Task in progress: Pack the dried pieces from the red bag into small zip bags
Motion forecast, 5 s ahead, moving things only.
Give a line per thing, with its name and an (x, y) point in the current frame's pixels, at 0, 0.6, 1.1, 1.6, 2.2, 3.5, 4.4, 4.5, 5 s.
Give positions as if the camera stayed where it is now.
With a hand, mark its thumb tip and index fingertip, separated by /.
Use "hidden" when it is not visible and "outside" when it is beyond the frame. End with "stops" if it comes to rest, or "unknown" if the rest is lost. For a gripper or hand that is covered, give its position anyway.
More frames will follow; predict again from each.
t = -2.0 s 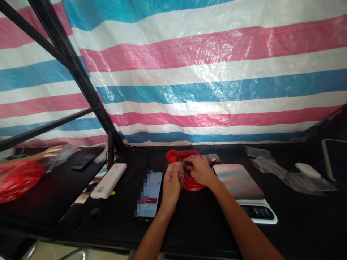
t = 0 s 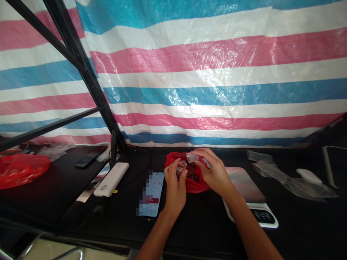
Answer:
small clear plastic scoop cup: (192, 157) (190, 162) (189, 165) (194, 163) (195, 169) (192, 163) (189, 161) (190, 161) (199, 166)
left hand: (182, 169)/(179, 159) (181, 165)/(183, 168) unknown
right hand: (198, 161)/(189, 155) (194, 164)/(189, 159) (192, 166)/(186, 162) (198, 166)/(192, 161) (198, 171)/(188, 165) (196, 166)/(187, 158) (197, 162)/(185, 157) (197, 161)/(187, 155) (205, 169)/(194, 162)

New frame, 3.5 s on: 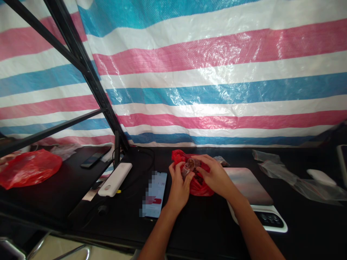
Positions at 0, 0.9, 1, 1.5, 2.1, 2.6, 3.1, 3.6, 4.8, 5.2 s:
small clear zip bag: (187, 171) (185, 172) (184, 172) (181, 171) (189, 190) (182, 185) (172, 181) (183, 179) (182, 179) (180, 177)
small clear plastic scoop cup: (195, 163) (192, 162) (192, 161) (202, 166) (198, 170) (194, 174) (197, 169) (191, 169) (190, 170) (194, 165)
left hand: (190, 171)/(186, 163) (190, 170)/(186, 163) (191, 170)/(187, 163) (186, 165)/(187, 171) (189, 181)/(192, 183) (180, 173)/(186, 176) (171, 171)/(175, 174) (186, 180)/(179, 168) (186, 181)/(181, 169) (183, 178)/(178, 168)
right hand: (199, 166)/(190, 158) (200, 162)/(188, 157) (200, 161)/(189, 155) (208, 170)/(198, 162) (206, 173)/(194, 167) (197, 177)/(188, 169) (197, 171)/(192, 162) (196, 170)/(187, 163) (196, 171)/(186, 165) (197, 169)/(191, 159)

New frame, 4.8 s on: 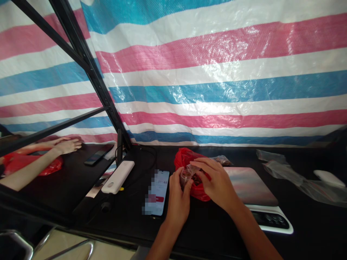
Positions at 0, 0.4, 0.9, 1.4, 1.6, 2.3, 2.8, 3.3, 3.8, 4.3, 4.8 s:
small clear zip bag: (185, 178) (183, 176) (181, 176) (190, 176) (188, 174) (188, 180) (194, 177) (249, 184) (249, 183) (249, 183) (246, 182)
left hand: (188, 179)/(183, 168) (185, 177)/(180, 166) (188, 180)/(171, 162) (197, 180)/(193, 166) (189, 175)/(191, 166) (185, 172)/(188, 173) (185, 172)/(184, 170) (204, 202)/(212, 203) (230, 228)/(240, 231) (208, 202)/(216, 193) (209, 193)/(220, 185)
right hand: (199, 170)/(189, 164) (200, 168)/(194, 158) (186, 176)/(185, 179) (200, 166)/(197, 167) (197, 168)/(195, 166) (189, 173)/(188, 172) (199, 168)/(198, 168) (250, 166)/(248, 167) (259, 162)/(252, 159) (276, 167)/(262, 166) (255, 170)/(250, 166)

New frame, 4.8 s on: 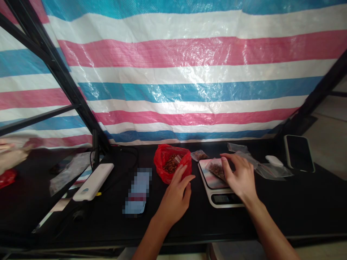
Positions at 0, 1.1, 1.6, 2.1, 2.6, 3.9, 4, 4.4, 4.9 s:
small clear zip bag: (217, 170) (177, 160) (177, 162) (179, 162) (188, 157) (217, 168) (217, 168) (216, 168) (219, 169)
left hand: (187, 184)/(196, 176) (187, 199)/(195, 201) (184, 200)/(193, 203) (186, 199)/(196, 202) (186, 198)/(197, 201) (190, 198)/(199, 203) stops
right hand: (223, 159)/(220, 157) (176, 162)/(172, 155) (177, 163)/(171, 156) (178, 162)/(172, 157) (187, 159)/(186, 149) (220, 160)/(218, 155) (220, 160)/(217, 155) (219, 160)/(217, 157) (224, 158)/(220, 159)

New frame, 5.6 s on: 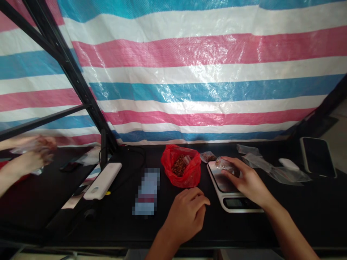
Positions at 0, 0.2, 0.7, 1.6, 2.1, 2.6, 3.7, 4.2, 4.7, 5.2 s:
small clear zip bag: (225, 165) (203, 162) (184, 161) (185, 160) (187, 160) (187, 161) (237, 176) (237, 176) (234, 174) (210, 166)
left hand: (201, 201)/(211, 206) (203, 205)/(213, 209) (204, 212)/(211, 215) (200, 210)/(208, 213) (198, 209)/(207, 211) (199, 210)/(208, 212) (202, 207)/(213, 212) (193, 195)/(202, 190) (192, 189)/(201, 186) (188, 188)/(196, 185)
right hand: (221, 170)/(220, 159) (201, 166)/(198, 155) (185, 164)/(180, 154) (185, 161)/(180, 157) (186, 161)/(181, 156) (187, 162)/(182, 157) (262, 161)/(250, 158) (262, 163)/(250, 162) (237, 169)/(234, 164) (210, 168)/(208, 160)

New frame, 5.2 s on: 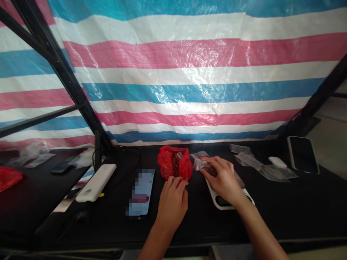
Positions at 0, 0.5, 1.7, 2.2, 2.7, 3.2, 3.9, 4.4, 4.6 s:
small clear zip bag: (203, 165) (179, 162) (217, 169) (223, 171) (223, 171) (224, 170) (199, 162) (179, 161) (180, 162)
left hand: (182, 187)/(189, 184) (172, 185)/(180, 180) (172, 185)/(181, 183) (177, 185)/(186, 185) (181, 186)/(189, 189) (182, 187)/(190, 189) (178, 188)/(187, 189) (171, 190)/(180, 192) (171, 191)/(180, 193)
right hand: (203, 167)/(201, 159) (181, 163)/(175, 155) (222, 171)/(217, 159) (245, 174)/(238, 165) (243, 173)/(235, 166) (228, 171)/(225, 162) (200, 165)/(197, 158) (182, 165)/(177, 159) (182, 165)/(177, 158)

